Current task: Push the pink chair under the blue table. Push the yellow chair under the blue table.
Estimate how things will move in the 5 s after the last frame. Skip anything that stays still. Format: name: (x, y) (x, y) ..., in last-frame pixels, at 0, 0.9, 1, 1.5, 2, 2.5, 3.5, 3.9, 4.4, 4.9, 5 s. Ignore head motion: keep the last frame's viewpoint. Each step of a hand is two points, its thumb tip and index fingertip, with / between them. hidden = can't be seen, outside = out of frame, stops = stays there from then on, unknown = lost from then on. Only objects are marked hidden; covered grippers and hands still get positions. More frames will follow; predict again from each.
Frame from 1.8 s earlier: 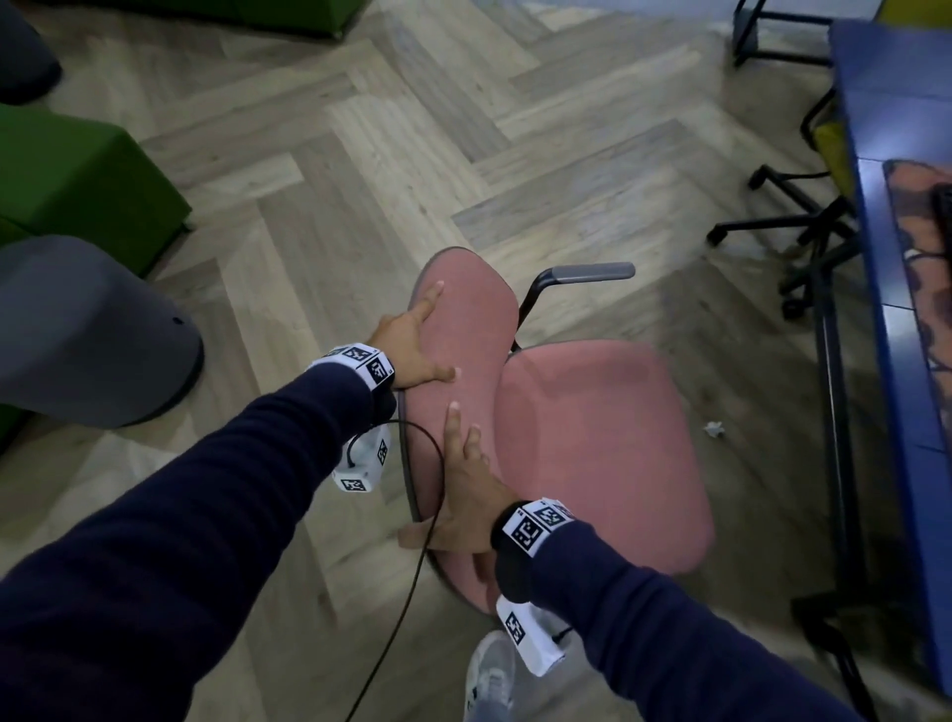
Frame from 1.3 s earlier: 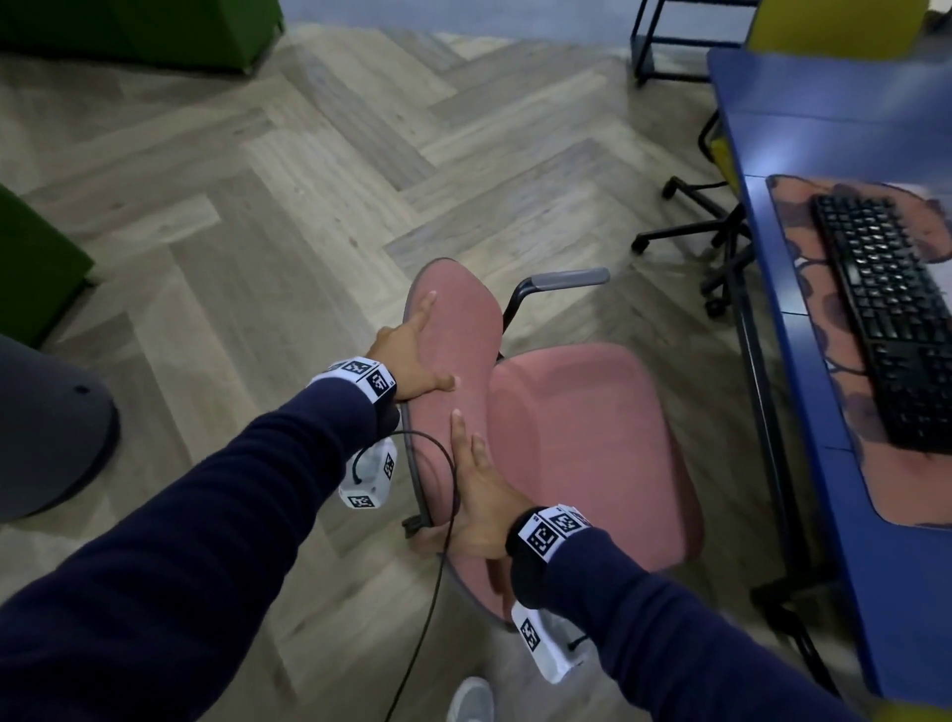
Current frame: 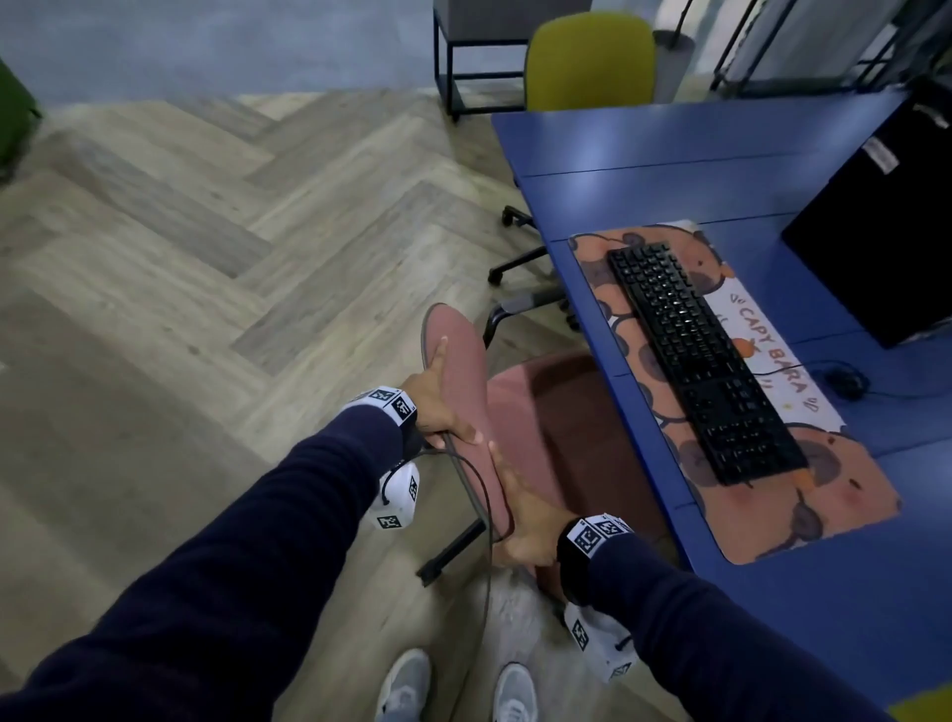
pink office chair: (491, 429) (534, 384) (539, 381) (561, 353) (561, 346) (565, 351) (567, 376) stops
left hand: (480, 442)/(443, 334) (521, 392)/(512, 302) (530, 388)/(519, 300) (572, 366)/(549, 278) (571, 357)/(553, 295) (590, 416)/(587, 379) outside outside outside outside outside
right hand: (473, 563)/(493, 436) (527, 459)/(557, 403) (532, 454)/(560, 403) (576, 433)/(592, 410) (574, 434)/(592, 410) (627, 474)/(641, 458) outside outside outside outside outside

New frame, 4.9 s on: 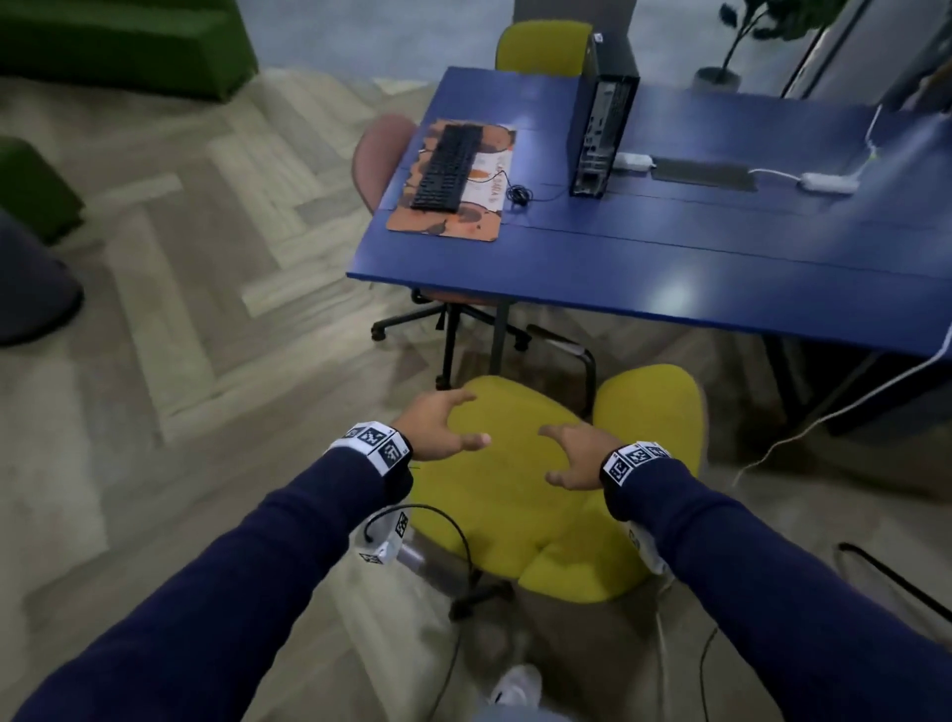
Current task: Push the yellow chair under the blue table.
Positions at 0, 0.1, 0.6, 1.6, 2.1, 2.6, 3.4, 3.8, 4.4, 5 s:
yellow office chair: (543, 491) (543, 491) (543, 491) (541, 486) (541, 479) (577, 486) (608, 424) (604, 408) (613, 405) (619, 380)
left hand: (490, 440)/(471, 394) (502, 458)/(481, 409) (594, 479)/(542, 443) (703, 538)/(628, 511) (691, 544)/(645, 497) (705, 559)/(661, 513) (678, 477)/(671, 432) (636, 421)/(636, 397) (620, 389)/(624, 375) (616, 338)/(626, 321)
right hand: (544, 475)/(541, 426) (560, 482)/(553, 430) (644, 481)/(603, 439) (706, 482)/(641, 470) (702, 455)/(664, 451) (758, 467)/(693, 459) (777, 432)/(731, 410) (750, 417)/(729, 401) (727, 404)/(709, 384) (716, 363)/(712, 335)

